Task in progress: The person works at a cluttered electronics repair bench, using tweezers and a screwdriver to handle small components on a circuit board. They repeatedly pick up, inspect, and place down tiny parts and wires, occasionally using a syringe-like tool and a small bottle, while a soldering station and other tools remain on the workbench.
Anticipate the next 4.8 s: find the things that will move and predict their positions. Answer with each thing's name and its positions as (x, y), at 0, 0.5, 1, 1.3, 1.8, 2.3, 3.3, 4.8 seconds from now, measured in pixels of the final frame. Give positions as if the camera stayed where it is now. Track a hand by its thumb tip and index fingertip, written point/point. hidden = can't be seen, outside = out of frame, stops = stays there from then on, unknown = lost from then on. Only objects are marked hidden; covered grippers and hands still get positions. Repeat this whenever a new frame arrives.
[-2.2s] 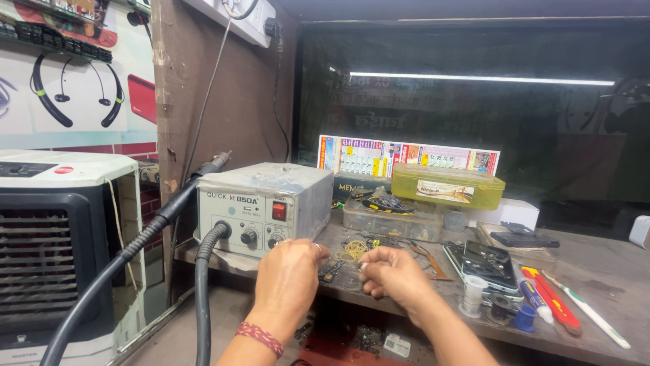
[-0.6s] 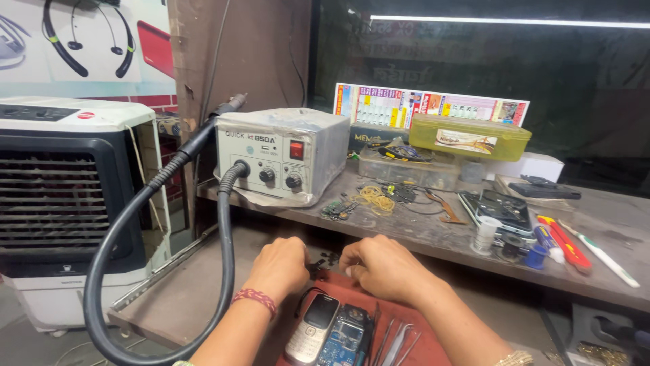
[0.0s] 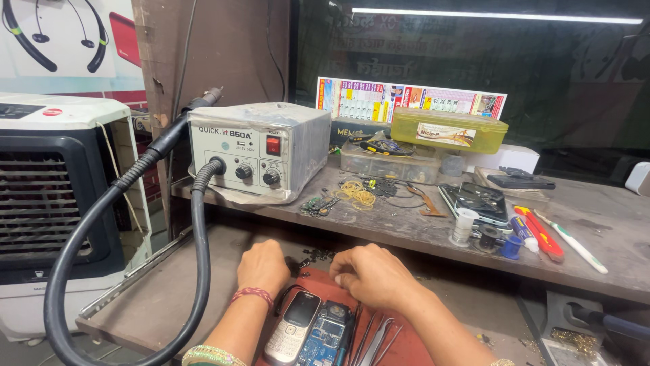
small black flex cable: (292, 264) (311, 257) (328, 240) (348, 222) (426, 187) (422, 185) hidden (424, 200)
left hand: (275, 266)/(275, 260) (293, 261)/(296, 254) (319, 242)/(319, 239) (322, 235)/(323, 231) (356, 209)/(358, 206) (361, 212)/(363, 211) (315, 245)/(316, 243) (283, 292)/(295, 279)
right hand: (345, 282)/(340, 279) (330, 264)/(323, 247) (336, 246)/(334, 233) (374, 220)/(367, 213) (438, 183)/(428, 180) (435, 202)/(437, 196) (369, 237)/(363, 238) (386, 300)/(378, 288)

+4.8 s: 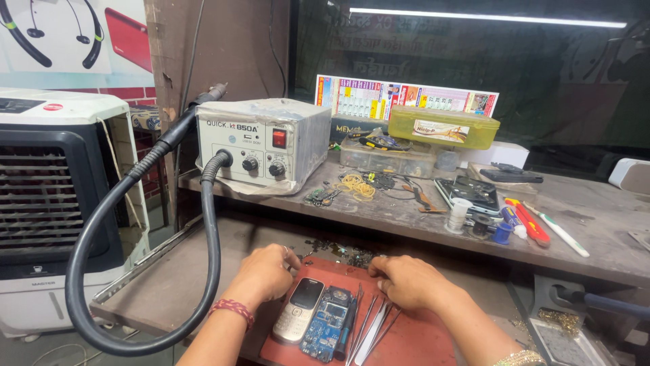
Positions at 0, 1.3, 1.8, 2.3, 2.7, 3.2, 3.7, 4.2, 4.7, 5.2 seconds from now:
thin narrow circuit strip: hidden (321, 227) (367, 200) (383, 186) (434, 164) hidden hidden hidden hidden hidden
left hand: (285, 277)/(296, 266) (314, 226)/(314, 222) (354, 198)/(355, 197) (362, 184)/(369, 179) (378, 184)/(372, 165) (378, 189)/(376, 175) (364, 186)/(370, 176) (315, 230)/(318, 224) (328, 250)/(328, 242) (315, 249)/(317, 243)
right hand: (383, 285)/(375, 273) (324, 224)/(327, 224) (375, 205)/(370, 198) (413, 185)/(406, 184) (446, 165)/(429, 165) (442, 183)/(424, 187) (432, 178)/(416, 177) (375, 245)/(363, 239) (372, 271)/(368, 252) (368, 262)/(369, 238)

